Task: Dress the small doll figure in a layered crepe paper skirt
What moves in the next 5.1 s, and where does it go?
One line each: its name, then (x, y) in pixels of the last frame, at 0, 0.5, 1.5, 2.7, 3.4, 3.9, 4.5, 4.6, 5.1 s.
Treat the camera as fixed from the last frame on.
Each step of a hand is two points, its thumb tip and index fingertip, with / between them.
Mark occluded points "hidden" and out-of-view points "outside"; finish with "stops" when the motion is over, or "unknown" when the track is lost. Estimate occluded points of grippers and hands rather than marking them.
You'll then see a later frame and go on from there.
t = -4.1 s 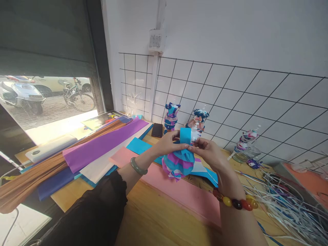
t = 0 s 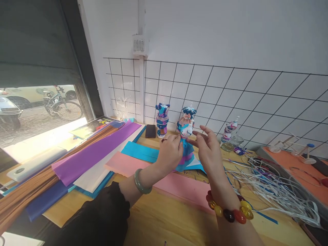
doll in blue, pink and purple paper dress: (184, 148) (185, 149) (186, 140) (170, 148) stops
left hand: (182, 142)/(184, 138) (180, 144)/(184, 138) (188, 154)/(191, 143) (178, 142)/(177, 120) (176, 139)/(172, 122) (176, 143)/(175, 127) (166, 151)/(169, 126) (161, 151)/(163, 126) (124, 144)/(121, 141)
right hand: (198, 133)/(199, 126) (195, 140)/(199, 125) (190, 137)/(203, 125) (179, 141)/(189, 124) (175, 143)/(181, 131) (174, 143)/(181, 131) (174, 143)/(182, 130) (174, 143)/(183, 129) (183, 137)/(193, 125)

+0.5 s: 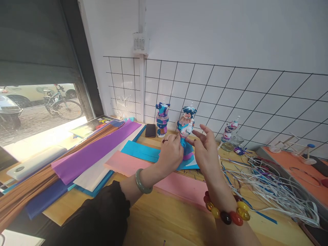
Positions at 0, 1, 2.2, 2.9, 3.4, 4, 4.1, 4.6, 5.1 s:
doll in blue, pink and purple paper dress: (186, 148) (187, 140) (170, 147) stops
left hand: (181, 143)/(184, 137) (188, 154)/(191, 143) (178, 141)/(178, 119) (176, 139)/(172, 121) (176, 142)/(176, 127) (166, 150)/(169, 125) (161, 151)/(163, 125) (124, 143)/(121, 140) (119, 146)/(118, 143)
right hand: (195, 139)/(199, 124) (190, 137)/(204, 124) (179, 140)/(190, 123) (175, 142)/(181, 131) (174, 143)/(181, 131) (174, 143)/(183, 129) (174, 142)/(183, 129) (184, 137)/(194, 124) (172, 139)/(181, 128)

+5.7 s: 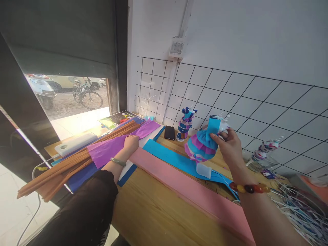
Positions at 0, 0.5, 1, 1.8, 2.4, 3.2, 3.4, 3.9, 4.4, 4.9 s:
doll in blue, pink and purple paper dress: (204, 141) (198, 141) stops
purple crepe paper sheet: (122, 141) (123, 141) (123, 141) (126, 127) (123, 129) (117, 142) stops
left hand: (135, 142)/(139, 141) (135, 142)/(137, 142) (136, 140)/(137, 141) (122, 124)/(125, 126) (123, 126)/(124, 126) (177, 178)/(177, 172) (180, 203)/(183, 189) (173, 181)/(184, 179) (177, 178)/(176, 181) (179, 183)/(169, 183)
right hand: (211, 135)/(219, 127) (202, 131)/(208, 129) (206, 134)/(211, 127) (238, 192)/(236, 182) (230, 224)/(224, 211) (228, 227)/(220, 222) (229, 225)/(222, 221) (228, 207)/(223, 210) (221, 218)/(218, 202) (232, 215)/(235, 230)

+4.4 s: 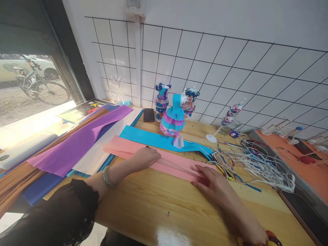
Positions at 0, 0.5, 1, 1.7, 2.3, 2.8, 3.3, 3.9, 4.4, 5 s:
left hand: (157, 158)/(157, 160) (158, 162)/(149, 164) (156, 159)/(147, 162) (156, 160)/(147, 159) (155, 159)/(147, 158) (155, 159)/(148, 158) (155, 162)/(167, 163) (159, 167)/(167, 167) (158, 166)/(166, 167) (153, 162)/(164, 165)
right hand: (196, 181)/(194, 168) (204, 176)/(207, 186) (208, 176)/(203, 175) (210, 174)/(206, 172) (211, 173)/(207, 172) (211, 174)/(208, 172) (214, 177)/(210, 171) (185, 184)/(180, 169) (178, 191)/(175, 174) (192, 198)/(201, 181)

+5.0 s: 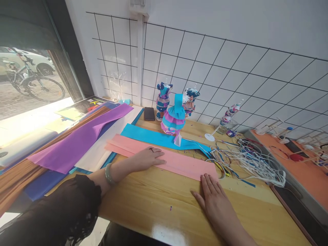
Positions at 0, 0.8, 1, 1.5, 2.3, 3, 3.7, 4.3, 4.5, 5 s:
pink crepe paper strip: (159, 158) (160, 159) (160, 158) (169, 165) stops
left hand: (154, 160)/(165, 163) (155, 160)/(165, 162) (154, 159)/(163, 161) (148, 159)/(149, 156) (134, 152)/(138, 149) (129, 152)/(127, 147) (128, 152)/(126, 147) (127, 152)/(125, 147) (126, 151)/(124, 146) (135, 141)/(135, 135)
right hand: (193, 193)/(200, 177) (171, 186)/(173, 169) (173, 186)/(174, 169) (182, 195)/(183, 176) (182, 196)/(184, 176) (182, 196)/(184, 176) (147, 180)/(149, 161) (151, 192)/(149, 169) stops

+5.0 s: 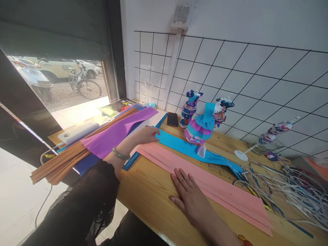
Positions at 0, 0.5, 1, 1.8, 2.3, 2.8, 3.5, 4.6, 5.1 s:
pink crepe paper strip: (193, 176) (192, 176) (193, 176) (193, 176) (192, 175) (191, 174) (189, 172) (187, 172) (190, 168)
left hand: (160, 143)/(160, 137) (180, 167)/(184, 155) (173, 156)/(172, 144) (154, 136)/(154, 129) (172, 166)/(175, 151) unknown
right hand: (171, 198)/(170, 175) (171, 198)/(170, 176) (171, 198)/(171, 176) (171, 198)/(171, 176) (171, 197)/(171, 176) (174, 199)/(177, 177) (221, 225)/(220, 197) (269, 235)/(254, 219) (255, 226)/(240, 209)

